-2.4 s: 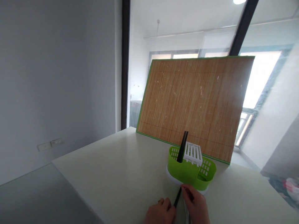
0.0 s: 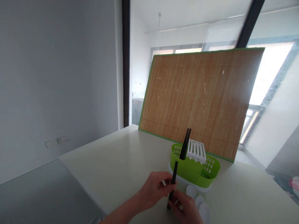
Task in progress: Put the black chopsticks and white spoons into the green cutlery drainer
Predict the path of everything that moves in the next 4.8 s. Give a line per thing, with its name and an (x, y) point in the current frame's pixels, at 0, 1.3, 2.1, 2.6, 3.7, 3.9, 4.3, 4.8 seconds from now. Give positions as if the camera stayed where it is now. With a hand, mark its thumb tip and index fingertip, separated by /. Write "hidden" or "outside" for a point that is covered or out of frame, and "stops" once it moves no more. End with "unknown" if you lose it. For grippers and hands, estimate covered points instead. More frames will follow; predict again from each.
black chopsticks: (172, 185) (183, 143) stops
white spoon: (191, 193) (191, 193) (191, 193) (191, 193) (188, 201) (181, 167) (179, 140) (179, 146)
left hand: (175, 187)/(177, 186) (184, 143)/(182, 143) (184, 143)/(182, 139) (170, 165)/(172, 163) (186, 187)/(187, 187) (177, 155)/(178, 153) (179, 130)/(178, 130) (178, 141)/(177, 140)
right hand: (171, 202)/(170, 202) (174, 198)/(171, 199) (178, 196)/(174, 196) (192, 189)/(193, 190) (191, 194)/(190, 188) (197, 192)/(195, 184) (200, 187)/(198, 182) (201, 185)/(198, 186)

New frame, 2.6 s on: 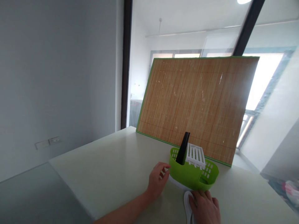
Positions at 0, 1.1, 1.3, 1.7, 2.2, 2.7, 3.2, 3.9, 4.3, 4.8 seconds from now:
white spoon: (188, 205) (187, 210) (182, 174) (178, 144) (178, 150) (176, 152) (176, 152) (176, 152) (176, 152) hidden
white spoon: (200, 213) (200, 213) (200, 213) (200, 213) (200, 213) (195, 216) (193, 206) (187, 200) (179, 141) (178, 150)
left hand: (168, 171)/(170, 168) (185, 195)/(187, 194) (177, 160)/(178, 159) (178, 134)/(177, 133) (177, 145)/(176, 143) (173, 153)/(175, 150) (180, 193)/(182, 186) (184, 196)/(187, 191) (177, 134)/(175, 133) (176, 145)/(178, 142)
right hand: (191, 196)/(191, 196) (191, 202)/(189, 195) (196, 199)/(194, 190) (199, 194)/(197, 188) (200, 191)/(197, 192) (194, 200)/(193, 200) (195, 192)/(193, 189) (194, 203)/(194, 194) (198, 198)/(197, 190) (197, 195)/(194, 188)

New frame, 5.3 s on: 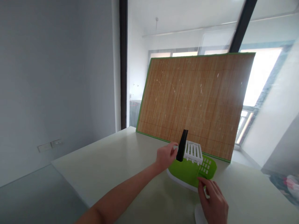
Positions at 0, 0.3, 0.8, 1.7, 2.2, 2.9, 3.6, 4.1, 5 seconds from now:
green cutlery drainer: (191, 169) (191, 169) (191, 169) (191, 169) (191, 169) (191, 169) (190, 169) (193, 169) (252, 180)
white spoon: (199, 215) (199, 215) (196, 211) (177, 145) (176, 146) (175, 149) (233, 157) stops
left hand: (177, 151)/(178, 148) (197, 203)/(197, 192) (195, 203)/(195, 203) (172, 130)/(170, 132) (175, 137)/(173, 138) (173, 144)/(170, 146) (177, 203)/(172, 203) stops
right hand: (200, 185)/(199, 180) (204, 185)/(205, 180) (202, 185)/(202, 180) (203, 185)/(202, 180) (200, 186)/(199, 181) (197, 186)/(195, 182) (198, 182)/(199, 176) (201, 180)/(205, 182) (268, 195)/(269, 194)

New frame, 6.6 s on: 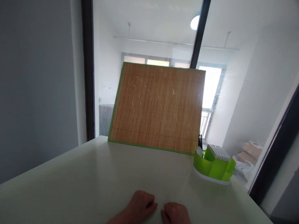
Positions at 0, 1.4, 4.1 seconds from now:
green cutlery drainer: (213, 166) (213, 166) (167, 177)
left hand: (155, 205)/(149, 209) (184, 181)/(183, 182) (152, 161)/(152, 154)

